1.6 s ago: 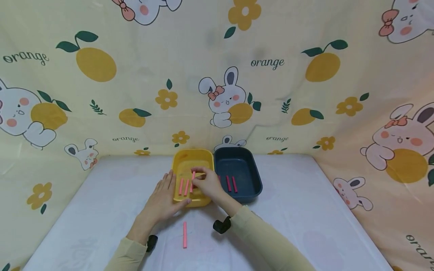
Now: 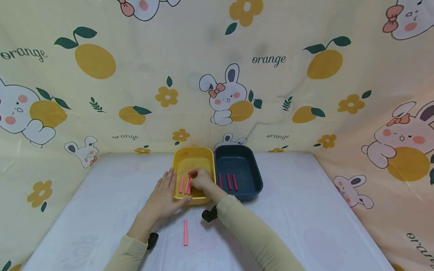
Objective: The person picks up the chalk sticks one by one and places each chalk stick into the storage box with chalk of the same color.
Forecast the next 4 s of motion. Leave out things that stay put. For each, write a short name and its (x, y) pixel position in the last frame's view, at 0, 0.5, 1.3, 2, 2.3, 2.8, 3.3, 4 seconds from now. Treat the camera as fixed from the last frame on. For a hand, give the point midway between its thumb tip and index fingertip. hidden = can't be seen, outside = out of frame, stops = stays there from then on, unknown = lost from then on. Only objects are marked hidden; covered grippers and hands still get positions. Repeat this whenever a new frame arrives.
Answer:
right hand: (195, 180) (193, 178) (192, 174) (197, 180) (199, 191) (194, 220) (187, 232) (186, 230)

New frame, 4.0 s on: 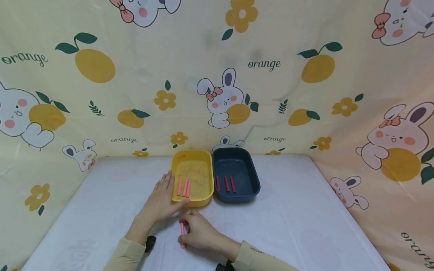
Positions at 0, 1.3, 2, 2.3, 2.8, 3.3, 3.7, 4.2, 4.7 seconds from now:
pink chalk stick: (182, 235) (185, 236) (189, 219) (190, 204) (188, 183) (183, 177) (181, 180) (178, 181) (177, 181)
right hand: (184, 232) (187, 232) (191, 211) (193, 195) (194, 175) (190, 168) (186, 171) (181, 172) (180, 172)

